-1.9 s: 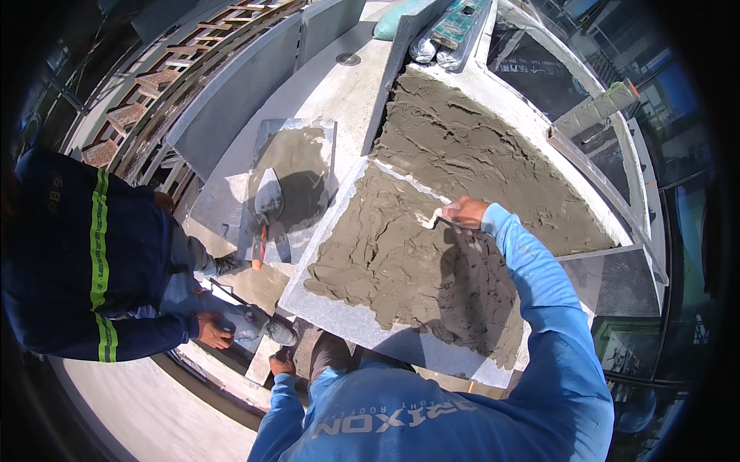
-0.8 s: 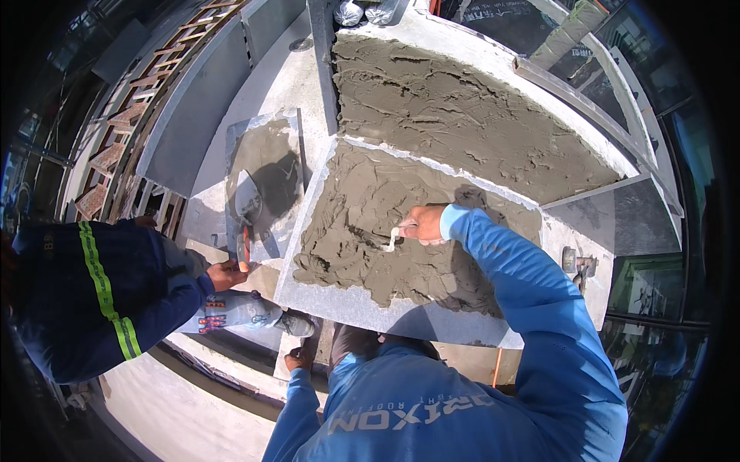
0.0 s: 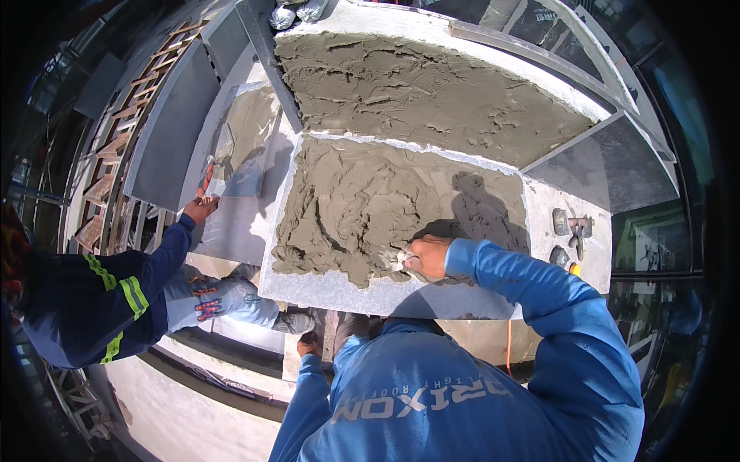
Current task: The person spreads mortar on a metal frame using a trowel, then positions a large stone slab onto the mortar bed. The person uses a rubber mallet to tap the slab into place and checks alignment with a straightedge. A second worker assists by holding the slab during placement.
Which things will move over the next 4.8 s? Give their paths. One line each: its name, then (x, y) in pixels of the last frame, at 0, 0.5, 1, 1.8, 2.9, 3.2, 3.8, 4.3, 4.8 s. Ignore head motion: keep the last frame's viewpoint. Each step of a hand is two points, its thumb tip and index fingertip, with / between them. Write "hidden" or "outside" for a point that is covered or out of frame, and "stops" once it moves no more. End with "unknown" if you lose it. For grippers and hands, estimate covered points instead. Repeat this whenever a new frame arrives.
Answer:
small pointed trowel with mortar-covered handle: (399, 261) (389, 231) (498, 223) (438, 202) (485, 207) (478, 188) (418, 189) (461, 179) (432, 156)
left hand: (313, 335)/(312, 335) (319, 339)/(317, 343) (317, 347)/(315, 349) (306, 315)/(302, 316) (340, 327)/(336, 324) (340, 339)/(338, 339) (337, 353)/(334, 354) (300, 342)/(299, 343) (287, 340)/(286, 343)
right hand: (409, 263)/(413, 250) (417, 246)/(415, 244) (510, 238)/(510, 236) (437, 227)/(438, 226) (491, 205)/(488, 215) (484, 197)/(489, 195) (433, 196)/(439, 191) (464, 185)/(474, 181) (431, 147)/(438, 162)

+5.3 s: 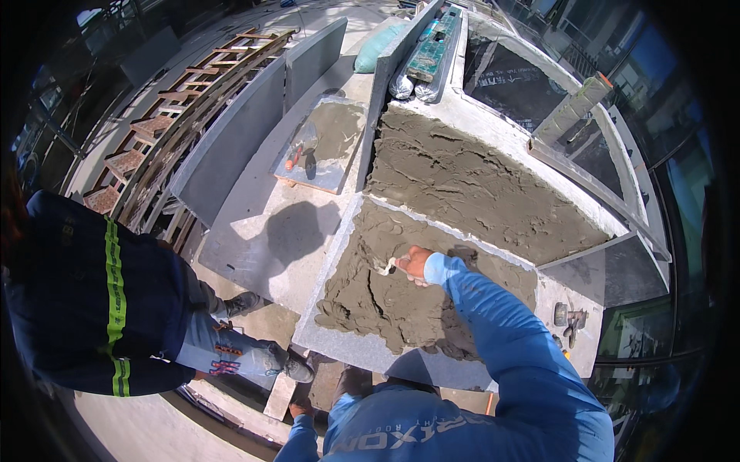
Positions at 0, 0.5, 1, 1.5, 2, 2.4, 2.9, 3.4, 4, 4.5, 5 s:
small pointed trowel with mortar-covered handle: (387, 268) (392, 261) (414, 314) (424, 266) (477, 289) (493, 315) (488, 282) (473, 303) (519, 339) (533, 306) (511, 339)
left hand: (308, 395)/(305, 394) (298, 383)/(292, 383) (301, 412)/(300, 413) (285, 386)/(279, 385) (340, 431)/(336, 434) (350, 421)/(345, 425) (333, 411)/(322, 414) (317, 421)/(314, 423) (307, 369)/(301, 367) (299, 359)/(290, 355) (342, 434)/(336, 436)
right hand: (397, 260)/(410, 272) (397, 255)/(410, 255) (422, 318)/(428, 304) (430, 262)/(436, 261) (483, 283)/(488, 284) (503, 323)/(499, 311) (491, 288)/(497, 283) (481, 320)/(484, 316) (521, 347)/(519, 347) (535, 308)/(544, 310) (519, 336)/(518, 336)

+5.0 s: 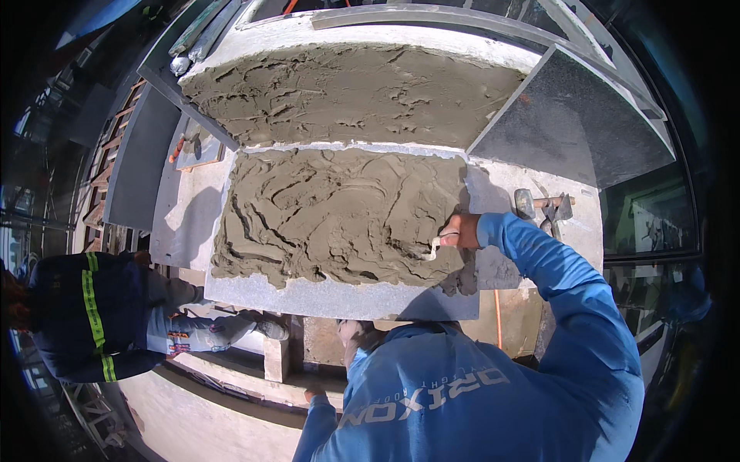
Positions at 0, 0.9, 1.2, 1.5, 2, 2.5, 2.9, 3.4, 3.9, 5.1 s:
small pointed trowel with mortar-covered handle: (434, 248) (445, 245) (479, 252) (442, 241) (474, 204) (425, 187) (352, 205) (243, 221) (364, 190) (483, 193)
left hand: (318, 385)/(315, 387) (345, 359)/(344, 359) (315, 356)/(315, 355) (298, 330)/(297, 326) (312, 341)/(304, 339) (325, 350)/(323, 351) (323, 360)/(321, 361) (269, 341)/(270, 341) (251, 326)/(251, 325) (275, 344)/(270, 345)
right hand: (441, 242)/(448, 243) (452, 253)/(458, 240) (488, 261)/(497, 254) (449, 261)/(451, 253) (479, 210)/(487, 223) (440, 197)/(445, 190) (368, 215)/(375, 209) (228, 232)/(227, 241) (345, 198)/(344, 203) (482, 203)/(487, 201)

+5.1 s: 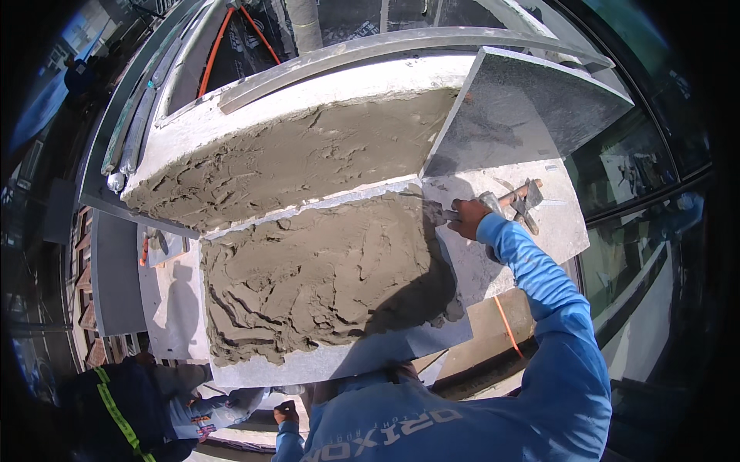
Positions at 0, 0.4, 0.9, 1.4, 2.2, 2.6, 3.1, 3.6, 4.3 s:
small pointed trowel with mortar-covered handle: (445, 215) (404, 203) (454, 258) (446, 279) (467, 318) (381, 224) (457, 288) (355, 285) (156, 251)
left hand: (292, 400)/(288, 402) (325, 425)/(324, 426) (318, 404)/(319, 405) (308, 386)/(305, 386) (305, 390)/(304, 388) (282, 387)/(281, 389) (317, 405)/(314, 406) (284, 383)/(281, 383) (239, 398)/(251, 392)
right hand: (447, 226)/(452, 221) (405, 200)/(418, 196) (466, 261)/(467, 252) (463, 292)/(467, 283) (483, 314)/(501, 323) (381, 216)/(398, 220) (470, 298)/(471, 289) (354, 307)/(360, 297) (222, 400)/(209, 391)

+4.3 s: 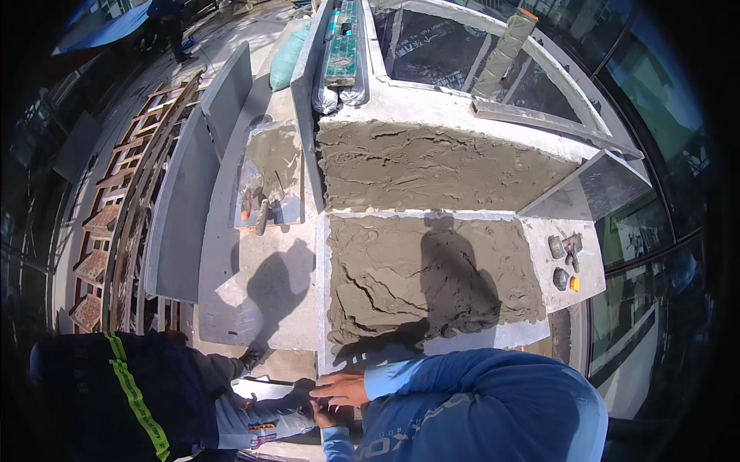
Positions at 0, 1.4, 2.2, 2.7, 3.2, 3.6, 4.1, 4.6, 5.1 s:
large dark granite slab: (428, 286) (481, 222) (477, 166) (477, 162) (452, 159) (448, 154) (428, 158) (471, 156) (476, 156)
left hand: (306, 402)/(319, 396) (189, 220)/(210, 181) (196, 88)/(197, 92) (209, 88)/(213, 93) (240, 58)/(248, 73) (244, 69)/(255, 73) (295, 107)/(261, 109) (329, 101)/(295, 94) (342, 104)/(298, 98)
right hand: (334, 398)/(314, 388) (608, 214)/(608, 214) (590, 152)/(604, 154) (585, 148)/(603, 150) (586, 138)/(586, 127) (583, 133)/(581, 128) (593, 144)/(589, 135) (624, 143)/(622, 139) (586, 165)/(592, 165)

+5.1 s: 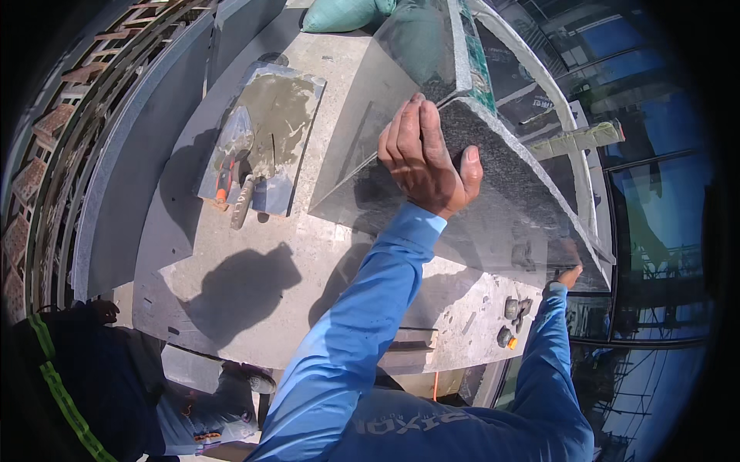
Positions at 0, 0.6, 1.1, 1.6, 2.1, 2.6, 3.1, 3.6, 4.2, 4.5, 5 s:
large dark granite slab: (491, 208) (540, 238) (540, 238) (540, 238) (523, 233) (514, 220) (501, 215) (489, 213) (468, 199) (466, 186) (463, 185)
small flat grey shim: (467, 320) (467, 320) (467, 320) (460, 304) (460, 267) (459, 275) (467, 264) (464, 258) (464, 258) (474, 257) (474, 260)
left hand: (457, 139)/(408, 94) (241, 148)/(249, 137) (330, 129)/(308, 126) (314, 181)/(293, 186) (586, 254)/(599, 243) (578, 246)/(585, 226) (577, 258)/(585, 230) (581, 244)/(588, 226) (594, 245)/(607, 230) (278, 147)/(248, 135) (273, 151)/(264, 156)
right hand: (577, 257)/(579, 256) (461, 309)/(463, 303) (466, 245)/(477, 251) (449, 313)/(455, 308) (455, 272)/(456, 262) (455, 288)/(454, 283) (459, 271)/(466, 265) (458, 257)/(464, 260) (459, 256)/(465, 257) (472, 254)/(474, 257) (471, 253)/(484, 260)

